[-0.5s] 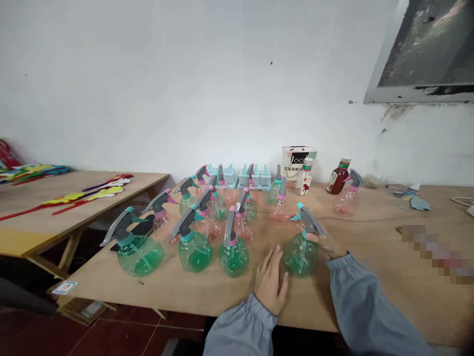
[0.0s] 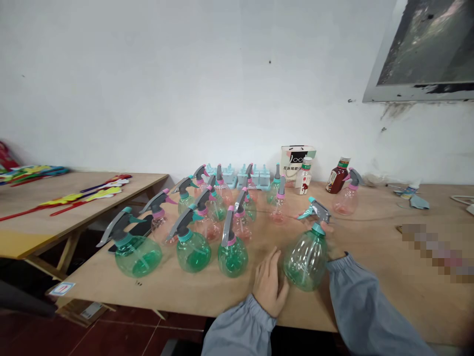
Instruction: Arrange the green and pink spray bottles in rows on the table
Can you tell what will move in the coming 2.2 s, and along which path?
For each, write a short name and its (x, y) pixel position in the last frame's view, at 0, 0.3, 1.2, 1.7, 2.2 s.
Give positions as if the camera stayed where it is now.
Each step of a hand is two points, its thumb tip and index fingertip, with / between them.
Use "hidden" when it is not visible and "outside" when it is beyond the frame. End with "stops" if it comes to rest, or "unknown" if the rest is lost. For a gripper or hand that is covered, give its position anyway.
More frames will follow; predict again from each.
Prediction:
green spray bottle with teal collar: (302, 252) (304, 254) (311, 244) (373, 233) (369, 216)

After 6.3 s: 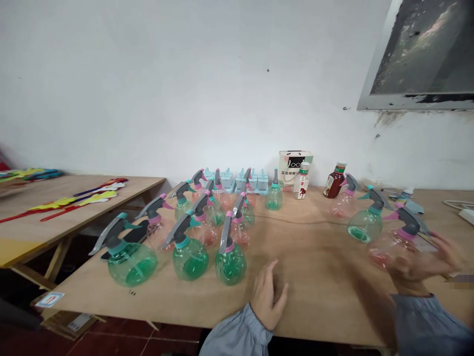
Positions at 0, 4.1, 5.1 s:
green spray bottle with pink collar: (230, 259) (228, 255) (291, 244)
left hand: (281, 285)/(276, 261) (237, 259)/(212, 244) (258, 265)/(255, 251)
right hand: (366, 230)/(387, 221) (305, 265)/(302, 256) (296, 213)/(286, 218)

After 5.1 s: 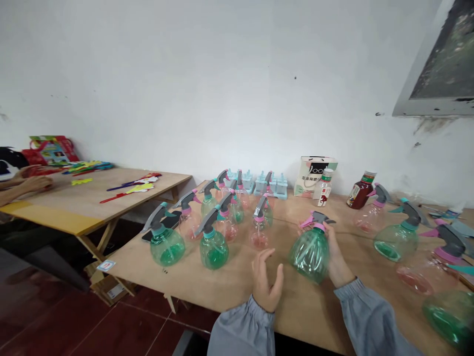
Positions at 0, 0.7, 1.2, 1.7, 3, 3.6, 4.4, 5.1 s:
green spray bottle with pink collar: (311, 250) (327, 267) (326, 271) (322, 251) hidden (343, 209) stops
pink spray bottle: (260, 230) (260, 230) (260, 230) (260, 230) (260, 230) (295, 249) (316, 260) (318, 262)
green spray bottle with teal collar: (266, 212) (266, 212) (266, 212) (266, 212) (266, 212) (266, 212) (269, 230) (274, 232)
left hand: (278, 266)/(275, 251) (277, 268)/(280, 260) (276, 268)/(280, 261) (277, 269)/(282, 263) (276, 269)/(278, 259) (309, 266)/(291, 236) (273, 218)/(266, 205) (279, 224)/(264, 200)
right hand: (318, 219)/(306, 224) (337, 226)/(319, 220) (333, 228)/(317, 222) (335, 225)/(329, 222) unknown

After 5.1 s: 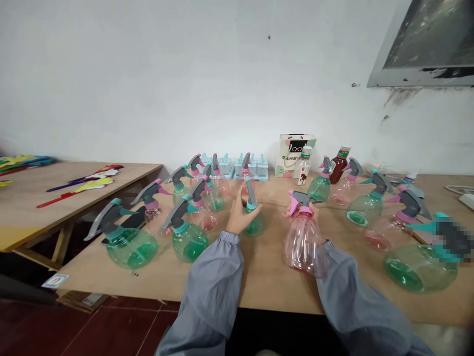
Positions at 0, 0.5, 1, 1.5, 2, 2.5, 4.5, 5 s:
pink spray bottle: (296, 240) (298, 240) (297, 210) (339, 208) stops
green spray bottle with teal collar: (253, 216) (253, 216) (252, 218) (253, 218) (266, 218) (284, 234) (304, 236) (357, 231)
pink spray bottle: (246, 172) (246, 172) (246, 172) (246, 172) (246, 172) (246, 172) (252, 202) (252, 204)
left hand: (259, 206)/(242, 183) (259, 206)/(245, 186) (259, 206)/(246, 187) (259, 207)/(247, 188) (276, 218)/(265, 200) (284, 226)/(279, 218) (259, 214)/(259, 198) (260, 217)/(259, 201)

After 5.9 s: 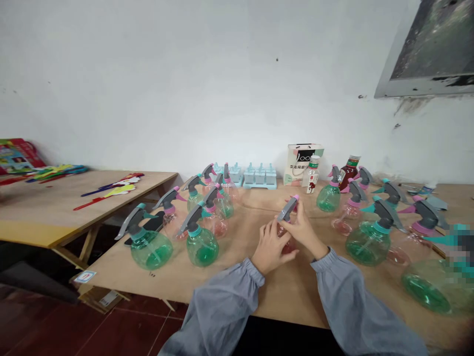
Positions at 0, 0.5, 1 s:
pink spray bottle: (285, 233) (294, 234) (321, 255)
left hand: (297, 252)/(293, 236) (242, 256)/(246, 241) (212, 238)/(179, 231)
right hand: (276, 217)/(287, 200) (302, 208)/(304, 199) (330, 207)/(312, 205)

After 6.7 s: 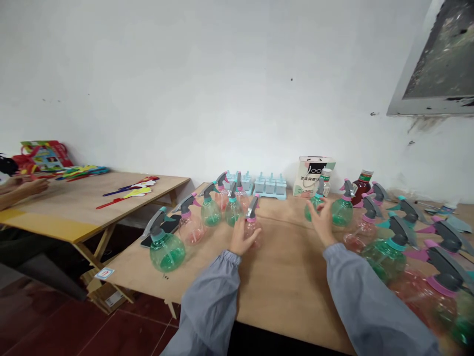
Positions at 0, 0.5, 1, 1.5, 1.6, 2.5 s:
pink spray bottle: (251, 228) (290, 249) (309, 261) (303, 263) (301, 259) (330, 232)
green spray bottle with teal collar: (233, 209) (233, 209) (240, 210) (246, 218) stops
left hand: (259, 230)/(253, 221) (250, 220)/(238, 207) (246, 215)/(231, 205) (252, 224)/(239, 211) stops
right hand: (306, 202)/(315, 198) (297, 223)/(287, 221) (314, 223)/(291, 215) (314, 223)/(289, 214) (314, 222)/(289, 216) (328, 214)/(328, 211)

